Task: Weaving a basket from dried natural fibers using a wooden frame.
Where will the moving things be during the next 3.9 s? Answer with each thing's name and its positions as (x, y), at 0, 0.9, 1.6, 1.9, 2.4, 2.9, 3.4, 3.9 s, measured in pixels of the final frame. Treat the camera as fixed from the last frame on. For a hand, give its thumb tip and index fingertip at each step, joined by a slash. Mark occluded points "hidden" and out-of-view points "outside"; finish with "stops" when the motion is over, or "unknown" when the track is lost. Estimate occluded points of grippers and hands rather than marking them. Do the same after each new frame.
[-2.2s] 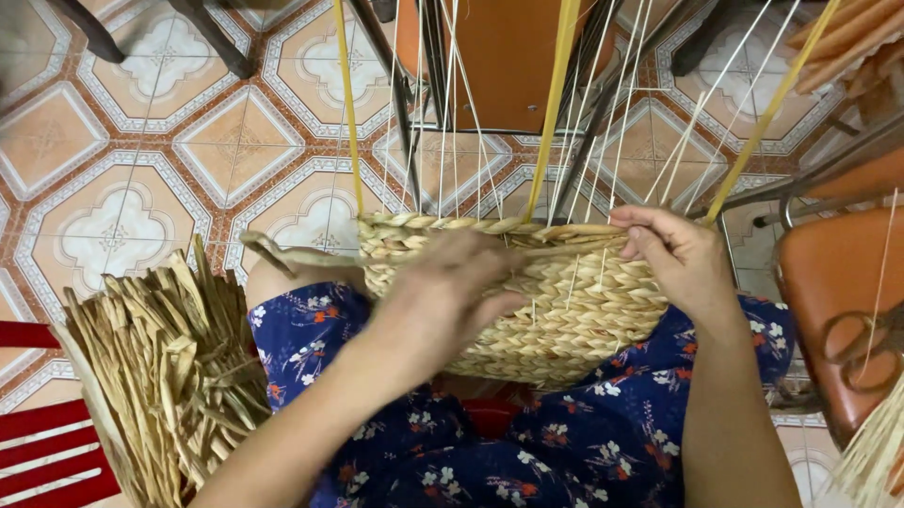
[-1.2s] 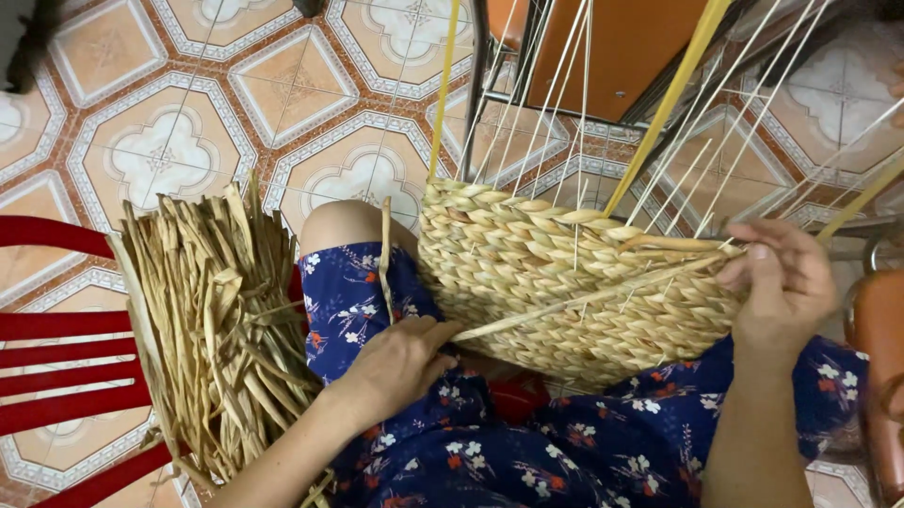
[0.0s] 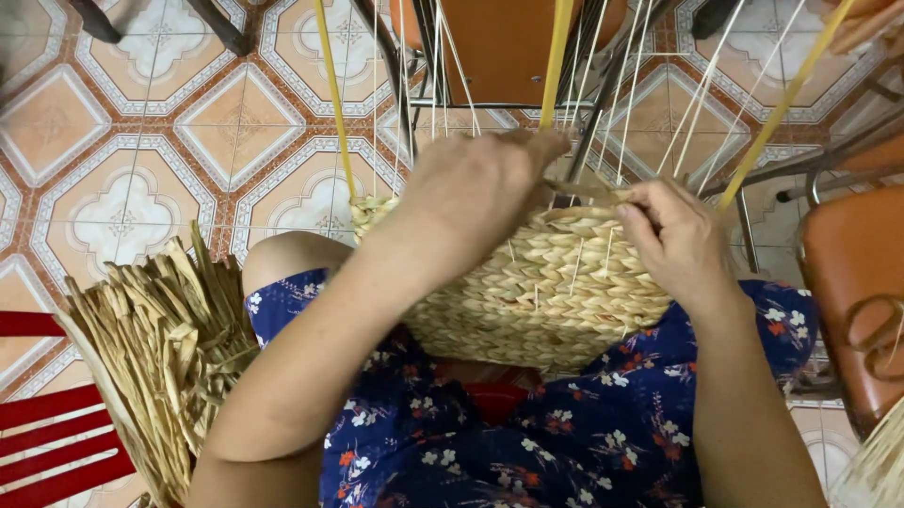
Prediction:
woven basket on yellow frame: (534, 279) (529, 276) (524, 273) (526, 277) (518, 279) (521, 275) (516, 276) (510, 280)
long dried fiber strand: (565, 188) (687, 76) (430, 200) (426, 207) (414, 211) (422, 270) (413, 267) (422, 265)
left hand: (549, 184)/(551, 153) (602, 224)/(620, 234) (558, 216)/(555, 210) (602, 247)/(585, 223) (578, 203)/(579, 192) (582, 218)/(580, 198) (576, 211)/(556, 216) (587, 233)/(583, 205)
right hand: (622, 207)/(625, 204) (630, 189)/(620, 186) (613, 199)/(612, 189) (639, 190)/(641, 175) (596, 198)/(598, 195) (597, 196)/(592, 197) (603, 203)/(594, 192) (606, 197)/(602, 185)

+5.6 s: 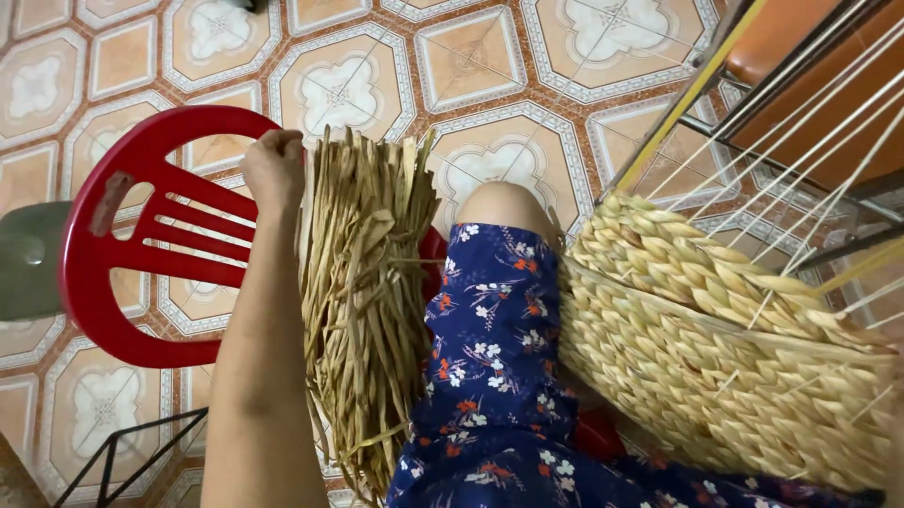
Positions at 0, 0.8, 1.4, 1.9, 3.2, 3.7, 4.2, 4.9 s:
woven basket on yellow frame: hidden (725, 343) outside outside (753, 319) (737, 319) (723, 318) outside
thin dried fiber strand: hidden (378, 89) outside hidden hidden hidden hidden hidden
wide dried fiber strand with bent tip: hidden hidden hidden hidden hidden hidden (305, 235) (608, 250)
left hand: (299, 141)/(302, 137) outside outside unknown

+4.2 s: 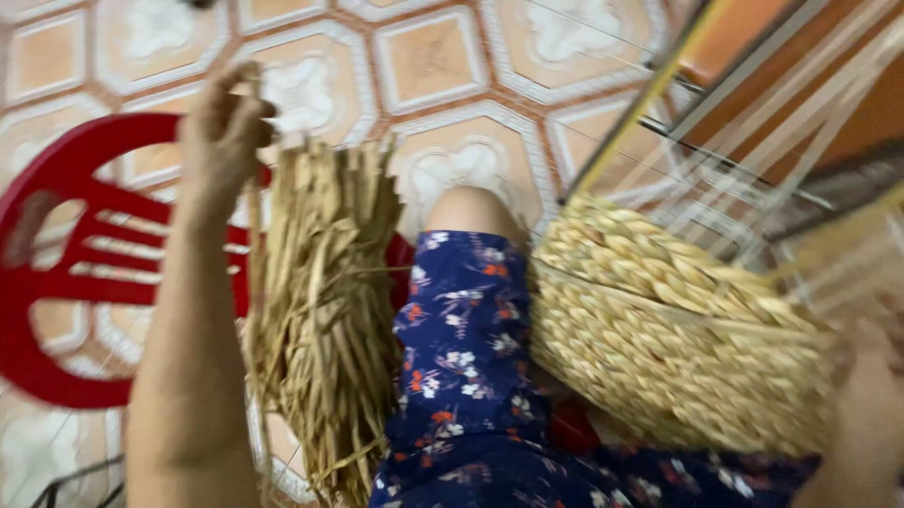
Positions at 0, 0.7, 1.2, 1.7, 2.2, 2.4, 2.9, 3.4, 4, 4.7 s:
woven basket on yellow frame: (685, 332) (893, 391) (881, 393) (856, 391) (889, 400) (876, 393) (873, 394) (838, 383) (846, 386) outside
long dried fiber strand: (664, 310) (664, 310) (664, 310) (664, 310) (664, 310) (664, 310) (632, 246) (813, 109) (670, 211) (679, 221)
wide dried fiber strand with bent tip: (256, 268) (645, 279) (642, 290) (626, 272) (654, 259) (648, 263) (618, 230) (581, 299) (691, 366) (630, 222)
thin white binding strip: hidden outside outside (883, 501) outside outside outside outside hidden hidden
left hand: (251, 107)/(253, 84) (833, 352)/(828, 345) (811, 322)/(816, 318) (811, 337)/(801, 331) (802, 356)/(807, 329) (787, 349)/(796, 328) (768, 303)/(736, 281) (790, 309)/(787, 294) (732, 276)/(706, 271) (822, 331)/(797, 303)
right hand: (853, 317)/(887, 293) (848, 363)/(857, 365) (816, 335)/(820, 335) (804, 362)/(818, 365) (833, 323)/(835, 320) (834, 316)/(835, 315) (781, 312)/(785, 306) (824, 317)/(830, 308) (808, 311)/(805, 306) (762, 296)/(771, 292)

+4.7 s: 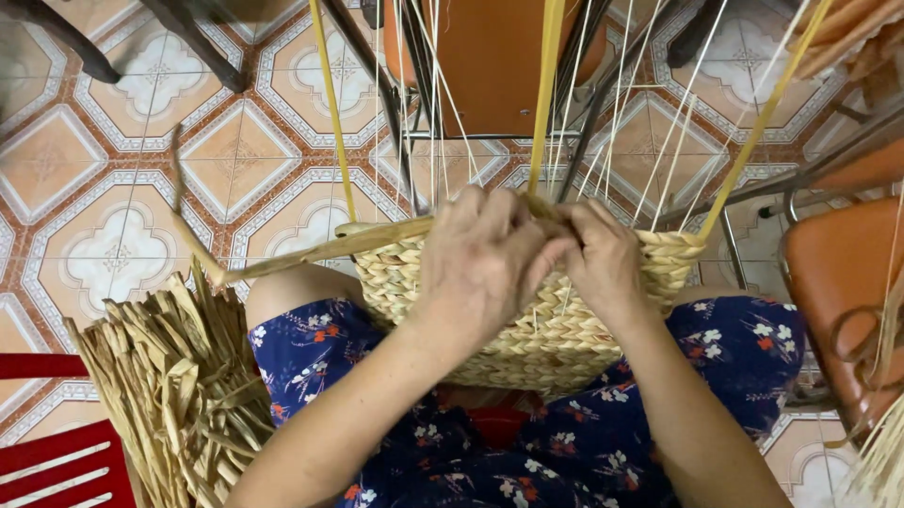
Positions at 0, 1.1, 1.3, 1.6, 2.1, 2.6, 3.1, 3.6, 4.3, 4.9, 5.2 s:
long dried fiber strand: (370, 229) hidden hidden hidden (485, 190) (562, 77) (531, 117) (543, 118) (434, 148) (355, 261) (334, 262)
wide dried fiber strand with bent tip: (339, 247) (332, 204) (378, 262) (395, 238) (306, 216) (401, 286) (397, 279) (397, 279) (397, 279) (431, 289) (363, 280)
left hand: (558, 246)/(534, 233) (550, 239)/(545, 180) (510, 234)/(494, 213) (526, 273)/(511, 235) (498, 226)/(468, 212) (527, 234)/(526, 223) (534, 175)/(533, 171) (481, 227)/(502, 218) (379, 232)/(395, 235) (426, 300)/(405, 284) (494, 272)/(483, 231)
right hand: (553, 229)/(557, 222) (566, 237)/(556, 222) (568, 220)/(567, 215) (582, 209)/(583, 197) (538, 227)/(543, 227) (558, 204)/(560, 197) (549, 211)/(545, 210) (551, 215)/(561, 178) (657, 222)/(660, 226) (648, 228)/(637, 224) (545, 232)/(536, 210)

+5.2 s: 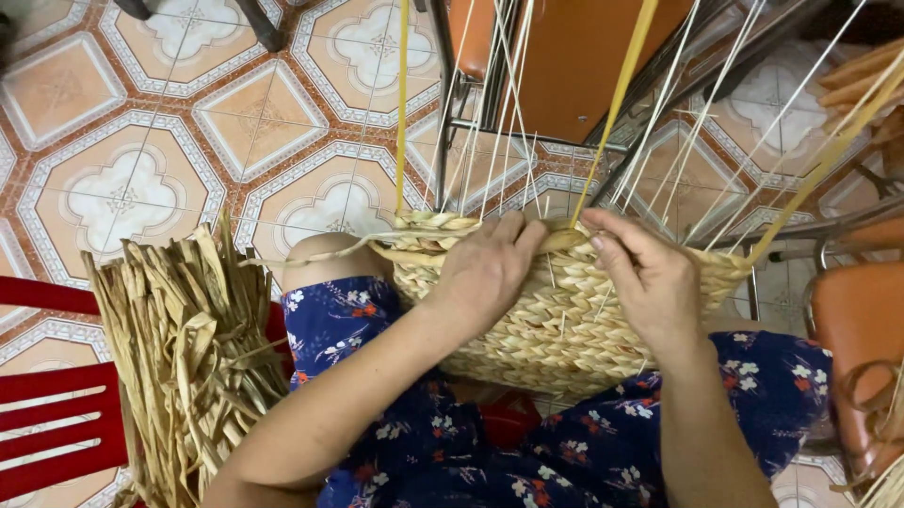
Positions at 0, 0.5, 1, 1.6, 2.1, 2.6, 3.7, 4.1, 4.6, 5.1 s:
long dried fiber strand: (381, 237) (341, 169) (394, 219) (362, 292) (354, 295) (354, 295) (306, 236) (504, 116) (353, 216) (367, 206)
wide dried fiber strand with bent tip: (417, 258) (400, 168) (481, 42) (371, 166) (389, 157) (377, 180) (517, 59) (346, 220) (327, 238) (318, 250)
left hand: (538, 270)/(533, 228) (552, 241)/(537, 220) (523, 233)/(525, 229) (509, 231)/(491, 203) (514, 238)/(479, 242) (523, 231)/(502, 233) (487, 219)/(475, 204) (534, 213)/(542, 198) (476, 217)/(467, 209) (477, 239)/(486, 216)
right hand: (598, 237)/(592, 214) (559, 219)/(557, 217) (587, 212)/(587, 199) (558, 226)/(544, 216) (545, 229)/(543, 227) (550, 223)/(549, 220) (533, 224)/(536, 220) (564, 210)/(562, 207) (540, 221)/(534, 209) (553, 210)/(546, 203)

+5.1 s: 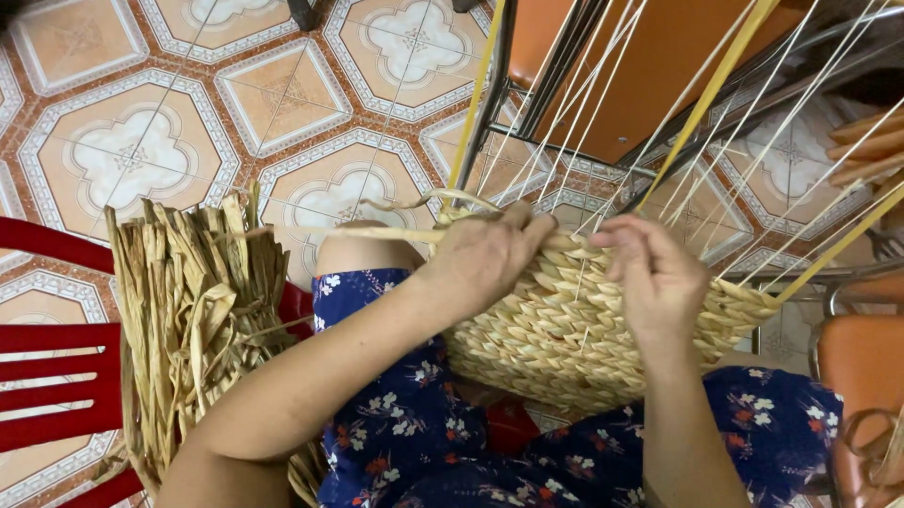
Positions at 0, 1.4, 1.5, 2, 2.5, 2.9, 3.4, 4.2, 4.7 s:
long dried fiber strand: (438, 196) (391, 240) (389, 251) (452, 133) (650, 185) (410, 150) (358, 231) (394, 189) (320, 184)
wide dried fiber strand with bent tip: (374, 233) (329, 251) (342, 261) (371, 177) (355, 224) (347, 232) (331, 230) (363, 259) (337, 129)
left hand: (523, 246)/(536, 224) (513, 256)/(510, 215) (510, 256)/(517, 220) (551, 233)/(516, 215) (537, 188)/(568, 204) (455, 226)/(465, 203) (487, 246)/(475, 225) (510, 231)/(498, 217) (485, 187)/(473, 176)
right hand: (605, 228)/(598, 221) (578, 212)/(581, 202) (593, 214)/(594, 208) (541, 213)/(542, 217) (552, 215)/(545, 208) (539, 222)/(539, 211) (531, 234)/(532, 216) (530, 219)/(531, 231) (525, 218)/(529, 219)

